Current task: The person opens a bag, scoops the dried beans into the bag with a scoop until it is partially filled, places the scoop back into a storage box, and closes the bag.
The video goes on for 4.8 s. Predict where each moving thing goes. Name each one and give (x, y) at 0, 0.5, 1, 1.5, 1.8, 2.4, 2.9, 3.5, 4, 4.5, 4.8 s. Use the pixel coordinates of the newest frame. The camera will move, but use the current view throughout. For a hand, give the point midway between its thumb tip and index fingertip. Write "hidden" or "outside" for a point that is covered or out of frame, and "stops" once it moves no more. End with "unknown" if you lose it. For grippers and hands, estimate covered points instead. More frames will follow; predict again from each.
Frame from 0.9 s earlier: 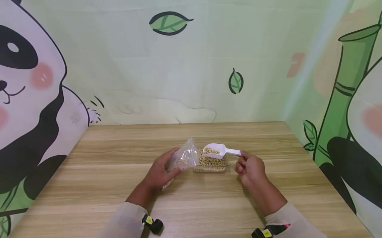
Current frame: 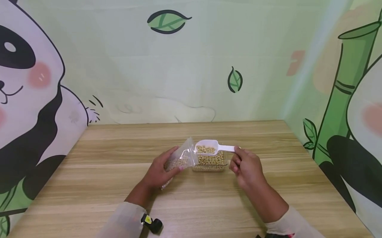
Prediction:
clear zip bag of beans: (181, 159) (181, 159) (180, 159) (182, 159) (182, 159) (181, 159) (172, 156) (175, 156) (178, 156) stops
white plastic scoop: (212, 147) (207, 150) (206, 150) (218, 145) (222, 148) (222, 153) (223, 153) (222, 154) (221, 155) (219, 157) (217, 157)
left hand: (179, 154) (179, 154) (179, 155) (179, 154) (179, 154) (178, 153) (170, 143) (172, 144) (175, 148) (178, 150) (179, 149)
right hand: (231, 147) (223, 149) (221, 150) (231, 145) (230, 146) (224, 149) (226, 148) (226, 149) (229, 149) stops

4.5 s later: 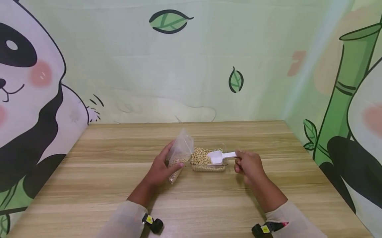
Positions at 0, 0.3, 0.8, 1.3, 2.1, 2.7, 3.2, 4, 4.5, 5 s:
white plastic scoop: (220, 157) (218, 157) (215, 157) (217, 157) (218, 155) (218, 151) (221, 146) (211, 137) (205, 136) (204, 133)
right hand: (231, 151) (230, 151) (228, 151) (230, 151) (233, 150) (236, 149) (238, 143) (228, 131) (220, 129) (217, 125)

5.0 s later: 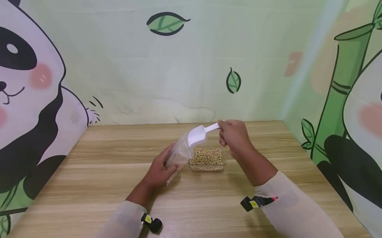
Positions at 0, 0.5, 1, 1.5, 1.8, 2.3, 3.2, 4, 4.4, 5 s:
white plastic scoop: (201, 133) (212, 127) (220, 137) (219, 149) (218, 150) (220, 150) (217, 155) stops
right hand: (215, 125) (227, 120) (228, 130) (222, 138) (220, 140) (226, 141) (226, 148) (227, 148) (230, 149) (230, 150)

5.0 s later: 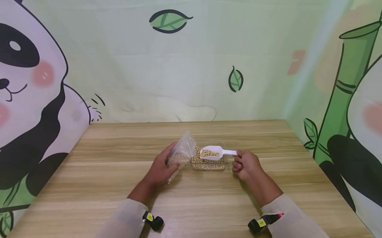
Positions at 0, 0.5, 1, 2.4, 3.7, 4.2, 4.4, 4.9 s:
white plastic scoop: (217, 153) (218, 147) (214, 139) (203, 136) (213, 150) (213, 156) (213, 157) (218, 156)
right hand: (232, 149) (234, 144) (233, 134) (222, 127) (231, 143) (229, 148) (229, 149) (216, 138)

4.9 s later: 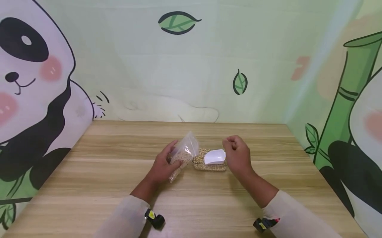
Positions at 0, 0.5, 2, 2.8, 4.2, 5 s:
left hand: (179, 148) (179, 146) (167, 135) (164, 140) (176, 142) (173, 141)
right hand: (219, 139) (196, 142) (188, 144) (196, 141) (184, 145) (185, 143)

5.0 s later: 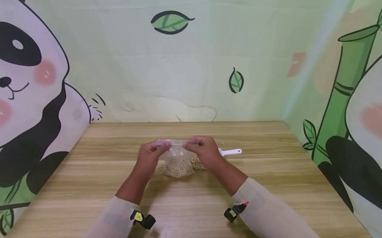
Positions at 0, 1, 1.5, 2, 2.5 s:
left hand: (170, 142) (173, 149) (169, 150) (161, 143) (171, 148)
right hand: (182, 143) (181, 148) (183, 143) (193, 139) (198, 141)

